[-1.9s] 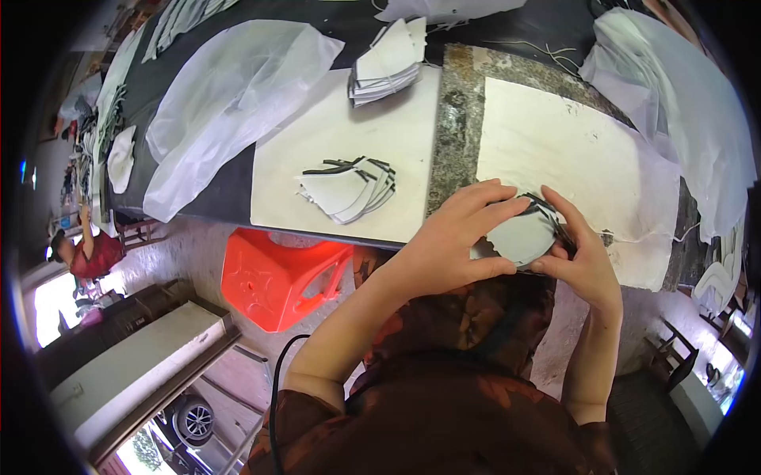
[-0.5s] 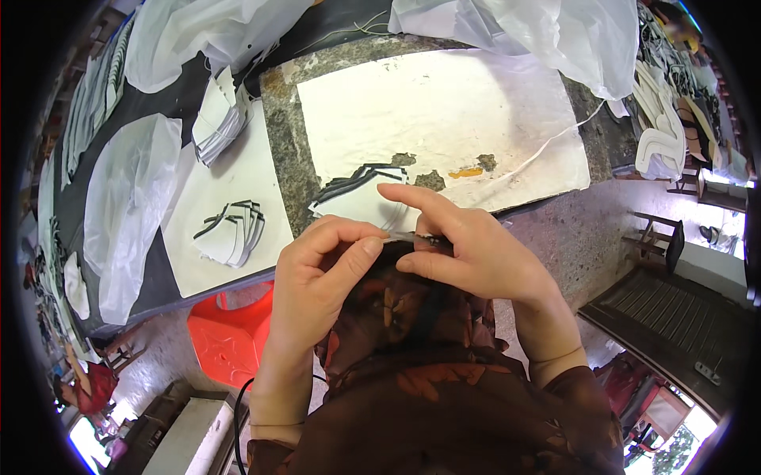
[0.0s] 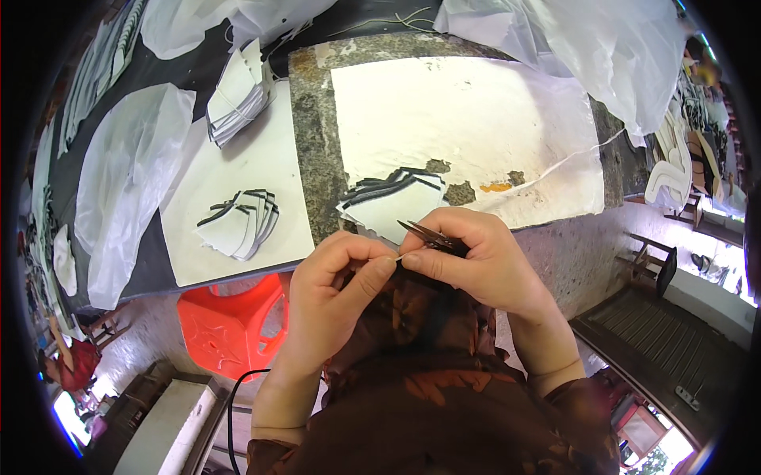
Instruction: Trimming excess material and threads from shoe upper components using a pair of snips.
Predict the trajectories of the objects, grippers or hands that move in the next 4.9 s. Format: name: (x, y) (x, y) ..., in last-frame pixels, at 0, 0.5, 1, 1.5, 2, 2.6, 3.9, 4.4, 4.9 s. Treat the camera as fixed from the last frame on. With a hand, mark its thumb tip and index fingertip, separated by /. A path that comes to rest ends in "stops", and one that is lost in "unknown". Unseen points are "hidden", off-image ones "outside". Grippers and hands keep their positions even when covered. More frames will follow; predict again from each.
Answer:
black thread snips: (435, 239) (443, 205) (395, 197) (390, 197) (390, 194) (400, 192) (426, 177) (431, 174) (444, 174)
pale shoe upper piece with black edge: (392, 210) (392, 210) (378, 227) (371, 227) (369, 225) (378, 226) (391, 225) (395, 225) (409, 222)
long thin white tape strip: (559, 163) (549, 157) (538, 139) (537, 141) (536, 142) (539, 153) (543, 149) (545, 148) (552, 148)
left hand: (388, 263)/(388, 259) (372, 249)/(369, 240) (342, 225)/(343, 213) (330, 221)/(344, 218) (338, 211)/(342, 217) (353, 215)/(346, 218) (354, 226)/(373, 202) (355, 225)/(373, 201) (386, 225)/(389, 204)
right hand: (407, 265)/(409, 250) (410, 223)/(414, 214) (377, 210)/(388, 198) (374, 207)/(386, 201) (376, 203)/(388, 200) (390, 201)/(401, 198) (412, 189)/(424, 184) (418, 186)/(427, 186) (430, 185)/(438, 187)

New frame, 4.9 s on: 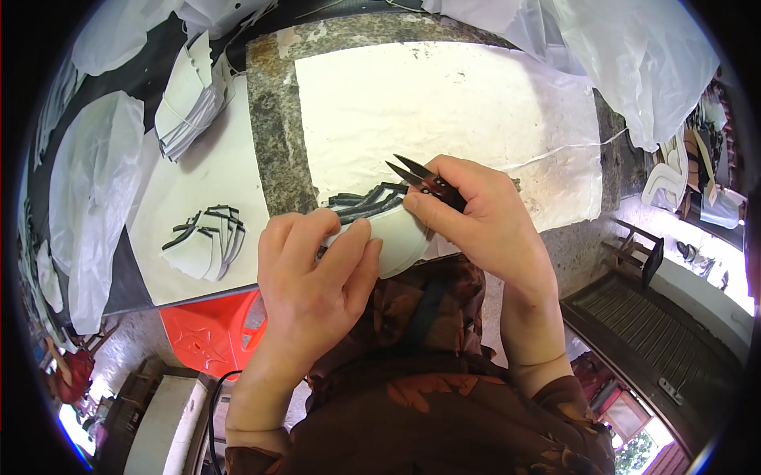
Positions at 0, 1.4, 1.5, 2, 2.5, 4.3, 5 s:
black thread snips: (430, 184) (440, 217) (439, 215) (444, 204) (437, 198) (405, 201) (435, 233)
pale shoe upper piece with black edge: (390, 239) (384, 240) (382, 240) (387, 241) (388, 243) (381, 246) (407, 288)
long thin white tape strip: (553, 152) (555, 157) (556, 160) (563, 164) (562, 163) (558, 169) (596, 164)
left hand: (364, 245)/(367, 225) (372, 250)/(349, 209) (373, 251)/(346, 213) (374, 249)/(353, 225) (373, 246)/(353, 223) (362, 255)/(319, 189) (403, 269)/(382, 269)
right hand: (414, 199)/(423, 199) (419, 241)/(405, 197) (417, 239)/(405, 193) (415, 238)/(416, 205) (414, 239)/(406, 204) (385, 225)/(385, 208) (428, 251)/(410, 246)

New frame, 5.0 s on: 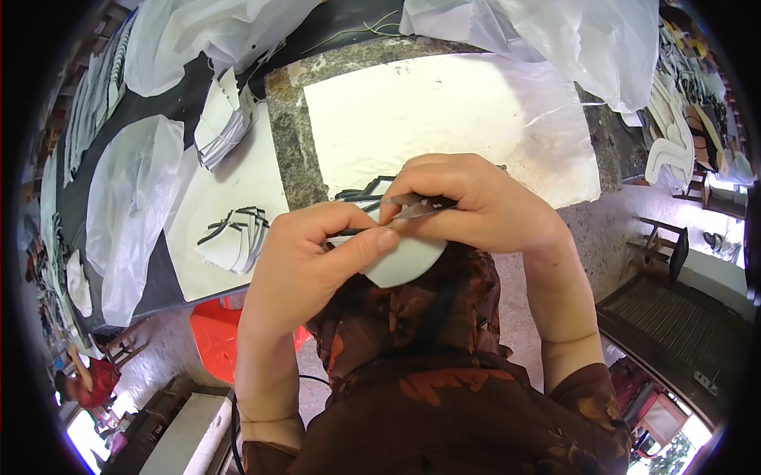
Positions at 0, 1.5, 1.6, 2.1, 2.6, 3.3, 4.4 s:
black thread snips: (419, 207) (432, 233) (433, 234) (433, 233) (431, 232) hidden (453, 221)
pale shoe upper piece with black edge: (398, 255) (403, 270) (406, 267) (416, 267) (419, 267) (229, 242) (220, 237)
long thin white tape strip: (537, 119) (537, 151) (537, 149) (538, 147) (540, 149) (518, 160) (526, 149)
left hand: (391, 235)/(378, 242) (398, 241)/(400, 235) (400, 246)/(402, 236) (414, 250)/(412, 233) (419, 249)/(416, 235) (211, 224)/(192, 200) (378, 266)/(371, 252)
right hand: (414, 223)/(398, 218) (455, 229)/(431, 217) (450, 236)/(429, 217) (437, 249)/(420, 221) (442, 246)/(424, 225) (441, 237)/(420, 217) (414, 239)/(418, 226)

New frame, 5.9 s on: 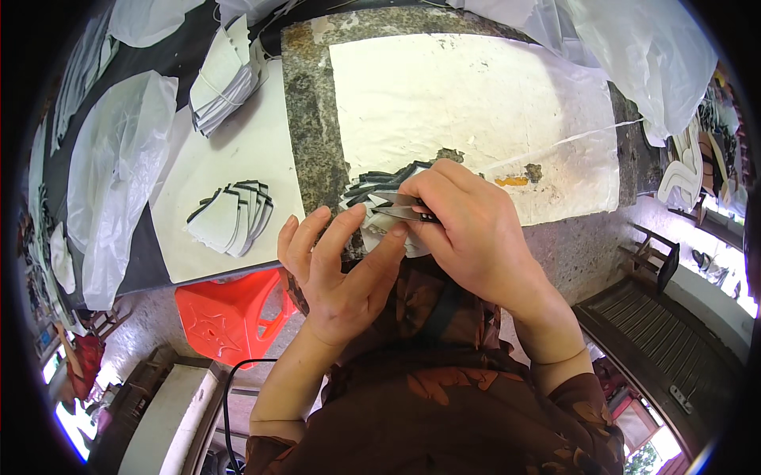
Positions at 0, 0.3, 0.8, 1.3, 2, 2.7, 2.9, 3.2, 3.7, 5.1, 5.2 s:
black thread snips: (409, 208) (407, 208) (406, 207) (420, 200) (440, 190) (451, 184) (457, 181) (465, 176) (464, 164) (494, 184) (498, 185)
pale shoe upper piece with black edge: (392, 229) (390, 230) (389, 228) (392, 227) (410, 226) (421, 223) (423, 221) (427, 219) (430, 218) (444, 229) (454, 236)
long thin white tape strip: (553, 146) (553, 146) (553, 146) (559, 146) (566, 146) (573, 143) (575, 139) (580, 133) (580, 132) (602, 144) (607, 146)
left hand: (387, 252)/(396, 234) (387, 252)/(396, 234) (385, 253)/(397, 231) (383, 253)/(396, 231) (391, 248)/(388, 214) (398, 236)/(401, 214) (398, 238)/(404, 214) (398, 241)/(410, 211) (399, 247)/(419, 209) (420, 222)/(410, 188) (430, 222)/(422, 187)

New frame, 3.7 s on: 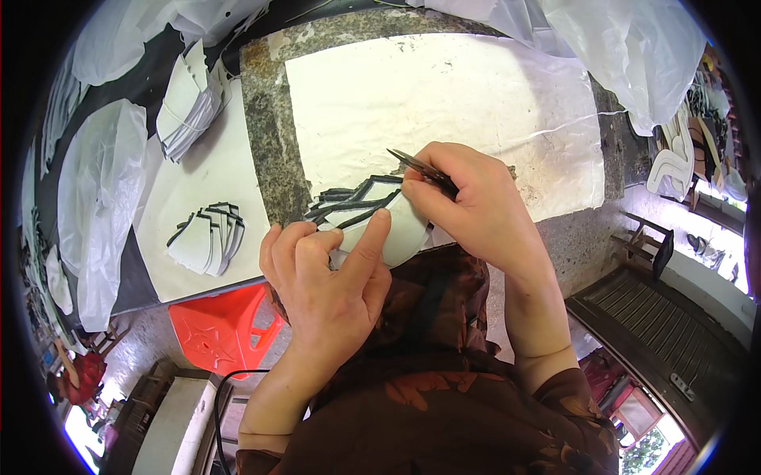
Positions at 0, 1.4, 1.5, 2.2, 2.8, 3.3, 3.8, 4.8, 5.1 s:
black thread snips: (428, 172) (457, 194) (461, 195) (485, 178) (452, 218) (430, 219) (418, 231) (421, 263) (422, 273)
pale shoe upper piece with black edge: (394, 232) (399, 239) (408, 245) (394, 226) (391, 267) (360, 270) (380, 281) (205, 249) (194, 239)
long thin white tape strip: (553, 129) (578, 145) (582, 148) (582, 142) (584, 153) (584, 153) (587, 154) (553, 155) (546, 176)
left hand: (369, 260)/(384, 222) (382, 238)/(368, 205) (391, 237)/(380, 203) (362, 286)/(340, 176) (402, 280)/(374, 264) (374, 250)/(370, 232) (401, 254)/(399, 226) (184, 239)/(182, 220) (331, 265)/(329, 204)
right hand: (416, 183)/(424, 181) (422, 211)/(424, 194) (427, 216)/(428, 201) (447, 202)/(448, 191) (415, 253)/(414, 235) (450, 221)/(428, 206) (421, 250)/(417, 219) (447, 220)/(430, 196) (413, 281)/(389, 256)

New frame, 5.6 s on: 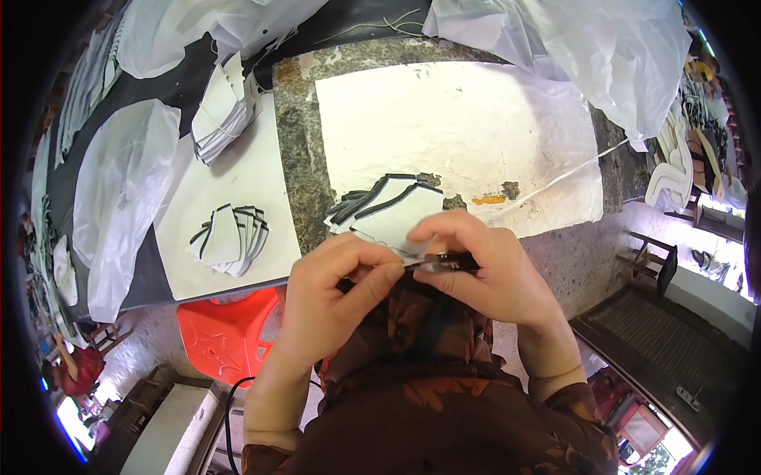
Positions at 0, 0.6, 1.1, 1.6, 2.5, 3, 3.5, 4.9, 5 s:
black thread snips: (442, 262) (395, 217) (393, 204) (388, 203) (400, 195) (413, 186) (399, 188) (436, 173) (436, 172)
pale shoe upper piece with black edge: (398, 215) (375, 236) (374, 236) (377, 236) (388, 236) (398, 233) (399, 240) (410, 229) (410, 228)
long thin white tape strip: (553, 182) (535, 147) (532, 143) (534, 143) (539, 142) (546, 139) (550, 133) (565, 149) (565, 149)
left hand: (393, 268)/(390, 261) (371, 266)/(378, 242) (372, 263)/(378, 242) (372, 264)/(377, 242) (370, 260)/(373, 238) (376, 253)/(368, 219) (377, 250)/(368, 221) (378, 254)/(393, 216) (378, 255)/(395, 215)
right hand: (429, 278)/(419, 259) (388, 224)/(391, 213) (387, 214)/(395, 206) (384, 213)/(393, 207) (395, 197)/(407, 194) (410, 192)/(416, 183) (402, 198)/(411, 199) (429, 184)/(438, 178) (430, 182)/(438, 177)

